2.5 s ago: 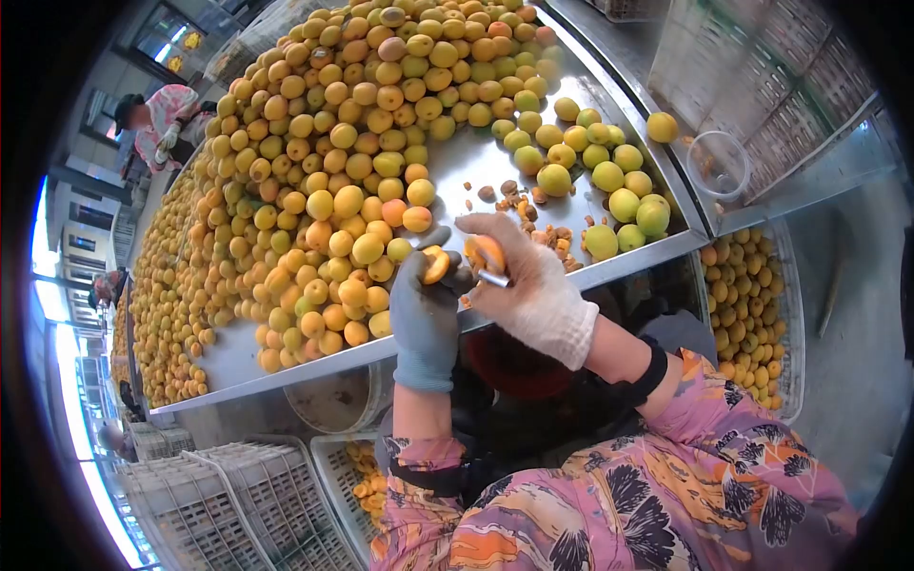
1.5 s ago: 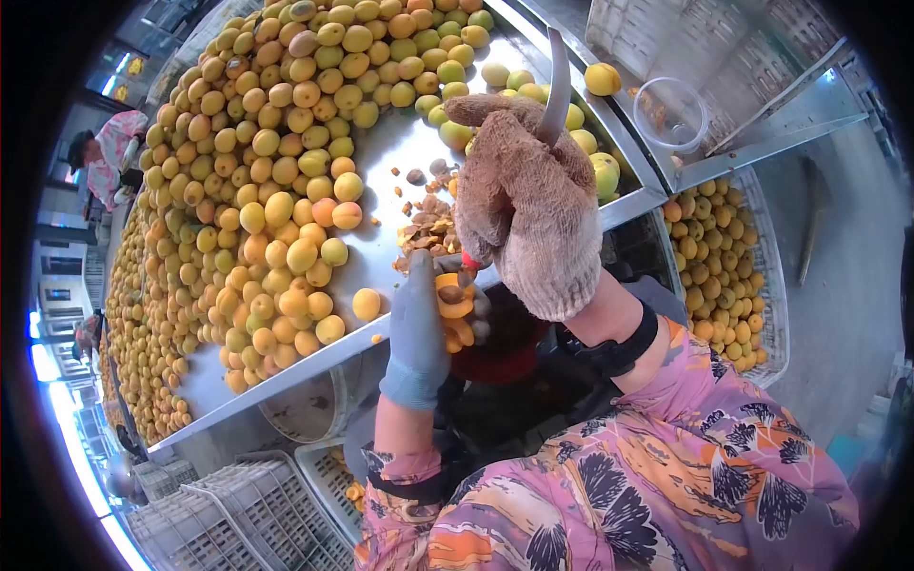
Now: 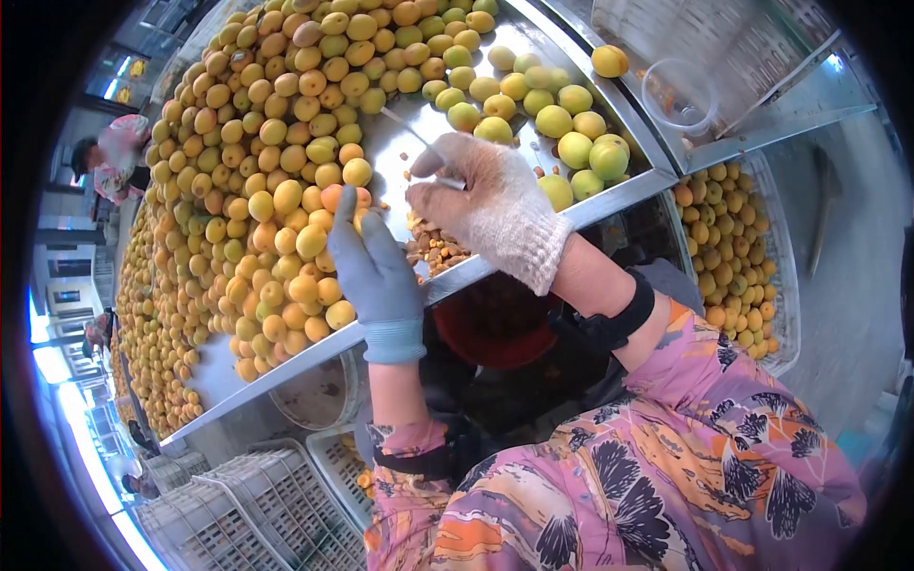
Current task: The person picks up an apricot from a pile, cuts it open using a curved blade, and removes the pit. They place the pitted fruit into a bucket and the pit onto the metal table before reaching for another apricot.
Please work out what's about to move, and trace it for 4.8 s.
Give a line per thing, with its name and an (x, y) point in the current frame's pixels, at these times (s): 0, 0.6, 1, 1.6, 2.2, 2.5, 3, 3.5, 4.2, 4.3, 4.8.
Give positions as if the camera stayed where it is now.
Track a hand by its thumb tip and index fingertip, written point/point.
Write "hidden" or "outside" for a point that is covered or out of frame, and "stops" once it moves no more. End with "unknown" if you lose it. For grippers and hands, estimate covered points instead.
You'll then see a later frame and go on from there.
curved knife with red handle: (433, 154) (453, 149) (442, 146) (419, 170) (397, 215) (401, 208) (390, 212) (391, 237) (377, 266) (379, 262) (376, 277)
orange apricot: (364, 221) (353, 441) hidden hidden hidden hidden hidden hidden hidden hidden hidden
yellow apricot: (378, 288) (378, 288) (381, 288) (375, 232) (394, 248) (390, 248) (386, 255) (383, 269) (349, 272) stops
left hand: (366, 213)/(362, 191) (326, 416)/(314, 417) (376, 286)/(351, 290) (384, 234)/(382, 199) (385, 245)/(387, 217) (369, 239)/(381, 215) (355, 245)/(381, 227) (357, 258)/(379, 251) (309, 259)/(362, 237) (305, 257)/(359, 228) (295, 268)/(350, 228)
right hand: (410, 196)/(425, 178) (444, 187)/(456, 172) (445, 186)/(424, 162) (440, 225)/(435, 208) (433, 258)/(416, 187) (421, 257)/(411, 187) (416, 264)/(401, 203) (410, 278)/(401, 208) (388, 299)/(392, 232) (389, 293)/(403, 225) (383, 301)/(387, 238)

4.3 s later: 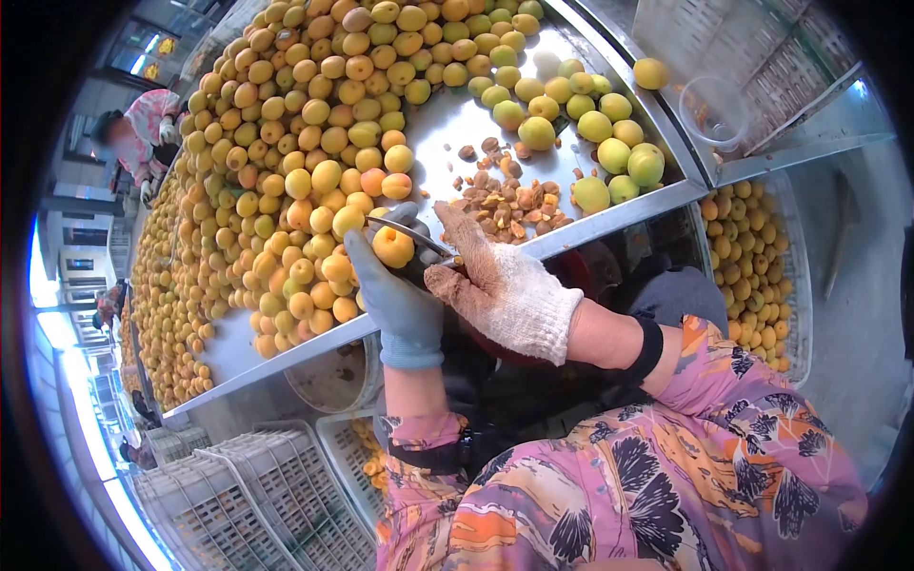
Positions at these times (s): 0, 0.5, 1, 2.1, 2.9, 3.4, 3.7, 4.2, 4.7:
curved knife with red handle: (427, 243) (422, 257) (422, 241) (423, 249) (452, 255) (463, 252) (474, 238) (477, 193) (543, 134)
yellow apricot: (393, 247) (392, 247) (406, 231) (410, 235) (462, 251) (475, 249) (448, 238) (459, 237) (459, 253)
left hand: (351, 232)/(406, 209) (342, 241)/(399, 208) (384, 228)/(400, 189) (367, 231)/(418, 206) (478, 251)/(465, 231) (459, 265)/(467, 221) (446, 262)/(440, 234) (446, 226)/(451, 189) (421, 224)/(455, 220)
right hand: (436, 273)/(451, 210) (428, 281)/(435, 221) (429, 269)/(440, 215) (432, 272)/(447, 226) (469, 278)/(466, 266) (491, 291)/(477, 283) (475, 260)/(482, 228) (455, 242)/(468, 241) (505, 127)/(487, 145)

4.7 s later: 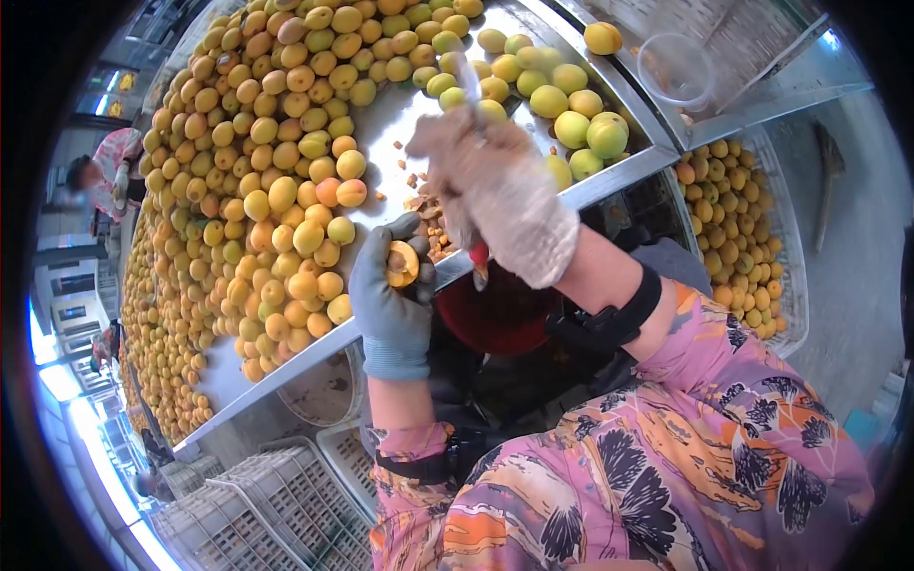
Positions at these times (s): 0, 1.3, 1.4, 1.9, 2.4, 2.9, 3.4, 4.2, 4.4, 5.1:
curved knife with red handle: (471, 121) (499, 118) (495, 120) (429, 190) (382, 247) (393, 250) (405, 205) (396, 188) (383, 194) (384, 203)
yellow apricot: (401, 264) (440, 274) (435, 276) (382, 250) (397, 260) (415, 264) (368, 274) hidden hidden hidden
yellow-orange apricot: (303, 285) (303, 285) (303, 285) (303, 285) (303, 285) (303, 285) (303, 285) (303, 282) (305, 275) (380, 231)
left hand: (370, 234)/(404, 223) (439, 227)/(446, 238) (406, 226)/(444, 245) (344, 223)/(372, 217) (371, 229)/(388, 205) (377, 219)/(404, 215) (359, 256)/(354, 238) (312, 290)/(288, 251) (309, 280)/(301, 254) (358, 216)/(388, 193)
right hand: (425, 122)/(413, 143) (489, 70)/(452, 113) (487, 70)/(457, 113) (385, 195)/(381, 194) (407, 263)/(400, 244) (425, 274)/(419, 248) (438, 230)/(430, 208) (430, 211)/(428, 192) (414, 225)/(403, 202) (431, 241)/(411, 175)

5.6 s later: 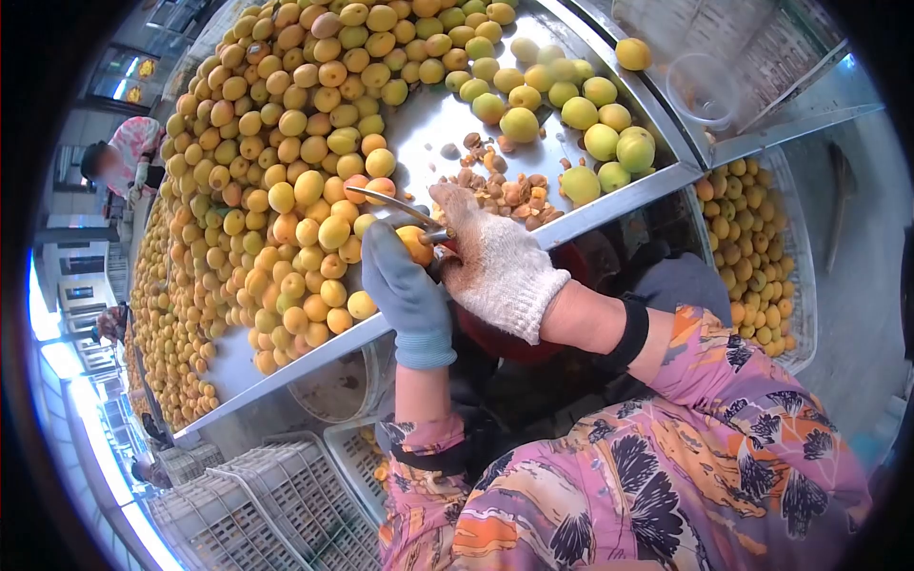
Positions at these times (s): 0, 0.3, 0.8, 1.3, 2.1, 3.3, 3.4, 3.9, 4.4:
curved knife with red handle: (414, 213) (416, 219) (416, 233) (412, 242) (416, 241) (421, 251) (424, 251) (440, 252) (453, 236)
yellow-orange apricot: (414, 246) (419, 253) (390, 240) (386, 242) (384, 233) (402, 239) (418, 238) (442, 246) (431, 240)
left hand: (390, 236)/(402, 227) (408, 243)/(400, 234) (344, 228)/(403, 203) (332, 234)/(392, 201) (348, 224)/(384, 190) (370, 225)/(414, 204) (405, 218)/(424, 204) (461, 242)/(456, 219) (419, 252)/(418, 229)
right hand: (453, 256)/(442, 196) (454, 262)/(439, 212) (430, 271)/(453, 197) (422, 271)/(446, 205) (421, 263)/(437, 206) (442, 272)/(446, 223) (455, 268)/(458, 229) (466, 279)/(452, 265) (465, 263)/(462, 222)

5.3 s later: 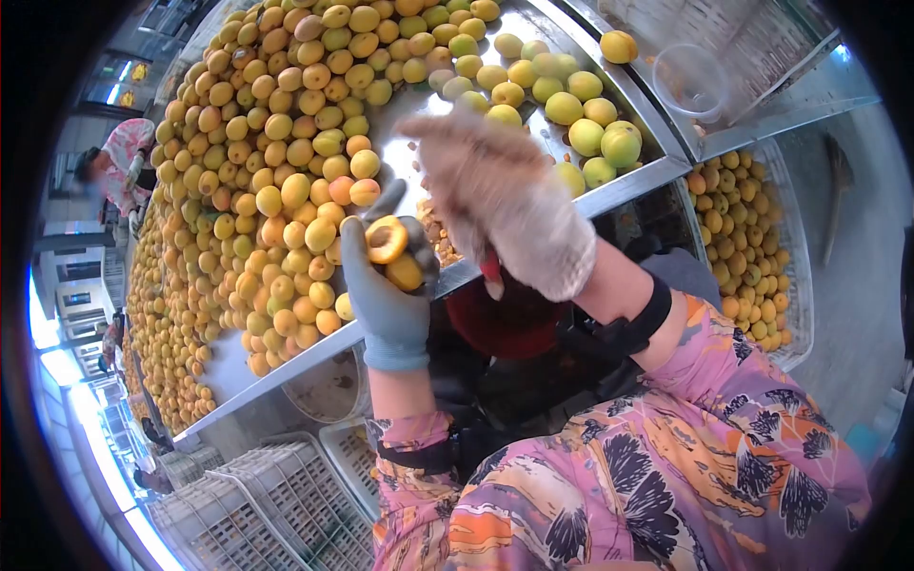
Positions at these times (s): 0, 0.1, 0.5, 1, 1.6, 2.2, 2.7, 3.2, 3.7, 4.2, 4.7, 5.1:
curved knife with red handle: (488, 257) (522, 128) (571, 96) (547, 107) hidden hidden (413, 196) (412, 174) (408, 159) (406, 175) (400, 191) (400, 210)
yellow-orange apricot: (391, 250) (420, 253) (471, 267) (481, 289) (411, 240) (396, 243) (337, 441) hidden hidden hidden hidden hidden
yellow apricot: (360, 253) (360, 253) (360, 253) (360, 253) (360, 253) (360, 253) (360, 253) (366, 255) (381, 201) (396, 216) (401, 232) (403, 249)
left hand: (346, 223)/(402, 194) (369, 222)/(429, 215) (481, 252)/(462, 217) (487, 272)/(464, 231) (373, 203)/(419, 205) (346, 210)/(404, 206) (320, 408)/(309, 409) (353, 262)/(366, 231) (396, 212)/(383, 163) (362, 208)/(392, 179) (380, 219)/(403, 209) (390, 233)/(388, 221)
right hand: (434, 168)/(406, 143) (517, 79)/(461, 102) (563, 57)/(495, 72) (548, 55)/(499, 97) (412, 167)/(392, 147) (435, 207)/(449, 196) (452, 213)/(437, 187) (444, 205)/(429, 171) (416, 203)/(402, 201) (424, 220)/(416, 164) (426, 248)/(418, 190) (422, 252)/(422, 208)

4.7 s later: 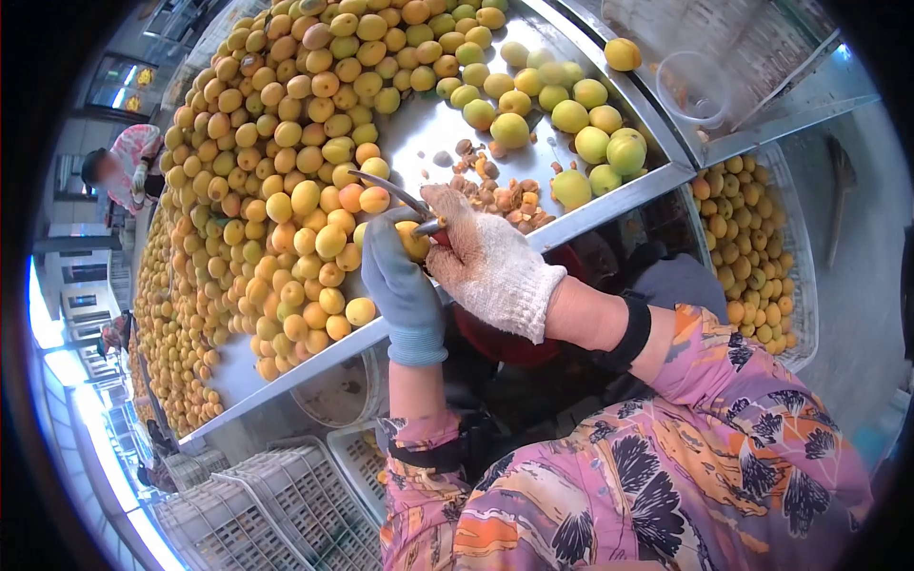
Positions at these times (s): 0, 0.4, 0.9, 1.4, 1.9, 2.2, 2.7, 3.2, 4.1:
curved knife with red handle: (410, 200) (410, 219) (407, 233) (406, 245) (405, 241) (411, 229) (412, 232) (432, 251) (445, 251)
yellow apricot: (411, 240) (413, 256) (384, 239) (383, 241) (376, 230) (398, 224) (408, 225) (424, 234) (447, 248)
left hand: (391, 227)/(413, 217) (401, 241)/(399, 229) (333, 230)/(393, 197) (335, 239)/(387, 204) (348, 229)/(386, 192) (373, 217)/(403, 189) (367, 217)/(408, 196) (411, 223)/(413, 200) (437, 255)/(437, 214)
right hand: (436, 256)/(428, 199) (432, 260)/(432, 216) (419, 260)/(436, 205) (412, 273)/(431, 226) (415, 266)/(426, 208) (419, 252)/(433, 194) (423, 256)/(437, 194) (448, 266)/(447, 219) (464, 268)/(454, 258)

